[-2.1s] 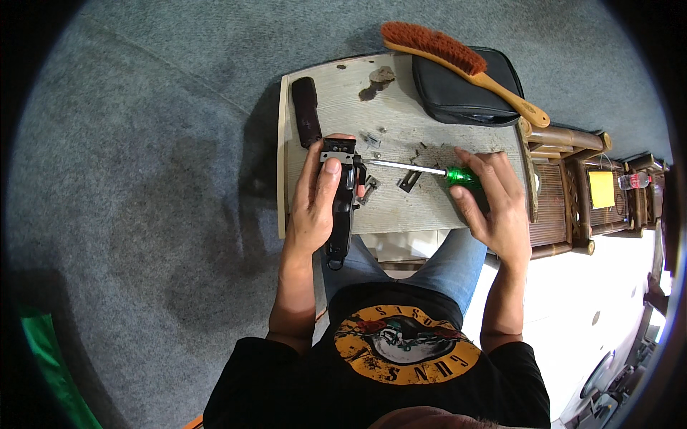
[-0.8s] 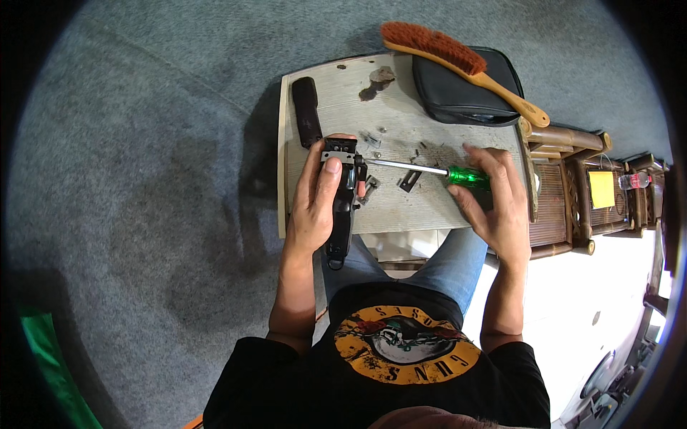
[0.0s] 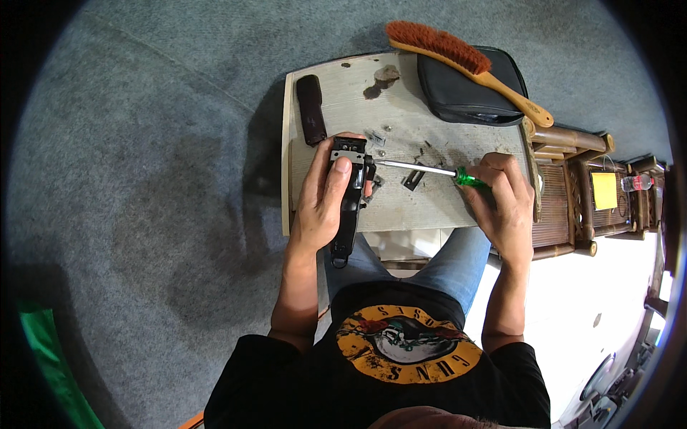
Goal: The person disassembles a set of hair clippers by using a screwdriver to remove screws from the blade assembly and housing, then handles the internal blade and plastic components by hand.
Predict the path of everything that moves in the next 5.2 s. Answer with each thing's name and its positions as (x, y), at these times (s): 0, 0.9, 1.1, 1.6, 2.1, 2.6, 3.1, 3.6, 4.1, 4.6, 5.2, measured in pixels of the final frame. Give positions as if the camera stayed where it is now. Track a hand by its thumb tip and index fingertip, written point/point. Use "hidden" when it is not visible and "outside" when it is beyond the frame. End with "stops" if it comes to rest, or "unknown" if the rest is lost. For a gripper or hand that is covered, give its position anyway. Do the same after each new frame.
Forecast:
green-handled screwdriver: (443, 172) (444, 172) (444, 173) (441, 171) (440, 172) (443, 175) (460, 150) (463, 140) stops
right hand: (464, 188)/(471, 166) (466, 186)/(468, 164) (465, 190)/(468, 169) (466, 187)/(465, 166) (462, 189)/(465, 168) (460, 191)/(465, 172) (467, 171)/(475, 154) (421, 159)/(424, 146) (385, 179)/(391, 162) (380, 175)/(387, 161) (384, 174)/(389, 165)

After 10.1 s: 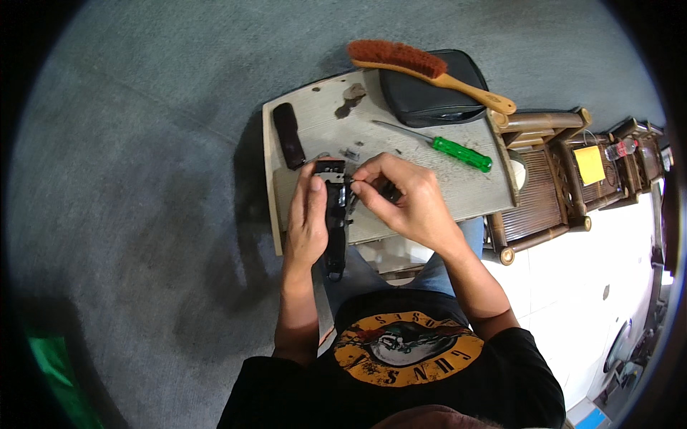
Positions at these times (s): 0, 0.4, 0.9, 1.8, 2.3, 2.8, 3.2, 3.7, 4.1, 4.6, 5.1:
black hair clipper body: (335, 219) (334, 220) (321, 217) (329, 224) (326, 226) (329, 227) (332, 226) (329, 225) (330, 224) (312, 226) (318, 225)
small black clipper lever: (349, 183) (349, 182) (389, 154) (401, 162) (400, 161) (398, 162) (401, 159) (401, 158) (400, 157) (400, 152) (376, 152)
left hand: (311, 176)/(329, 165) (308, 176)/(321, 165) (285, 171)/(323, 162) (306, 179)/(335, 184) (313, 196)/(333, 186) (320, 202)/(335, 189) (324, 199)/(339, 189) (321, 192)/(336, 181) (320, 193)/(333, 183) (285, 196)/(314, 187) (299, 194)/(317, 184)
right hand: (360, 190)/(364, 178) (358, 190)/(359, 173) (387, 164)/(385, 146) (401, 171)/(399, 153) (399, 172)/(398, 153) (399, 171)/(399, 152) (400, 170)/(401, 153) (403, 167)/(404, 152) (402, 166)/(405, 152) (404, 160)/(408, 149) (391, 152)/(385, 139)

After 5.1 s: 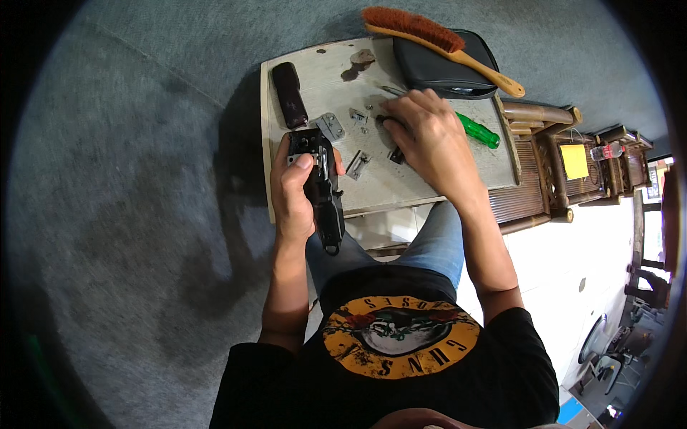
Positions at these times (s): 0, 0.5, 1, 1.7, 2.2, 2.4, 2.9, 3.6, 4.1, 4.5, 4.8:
black hair clipper body: (321, 190) (324, 191) (329, 193) (342, 194) stops
left hand: (304, 153)/(320, 146) (307, 156)/(323, 152) (327, 159)/(333, 150) (352, 167)/(345, 150) stops
right hand: (400, 119)/(395, 106) (458, 131)/(456, 126) (435, 141)/(442, 135) (371, 162)/(371, 149) (363, 154)/(359, 142) (360, 151)/(349, 138) (353, 173)/(344, 159) (358, 168)/(350, 152) (369, 180)/(351, 163) (365, 182)/(343, 168) (366, 180)/(351, 168)

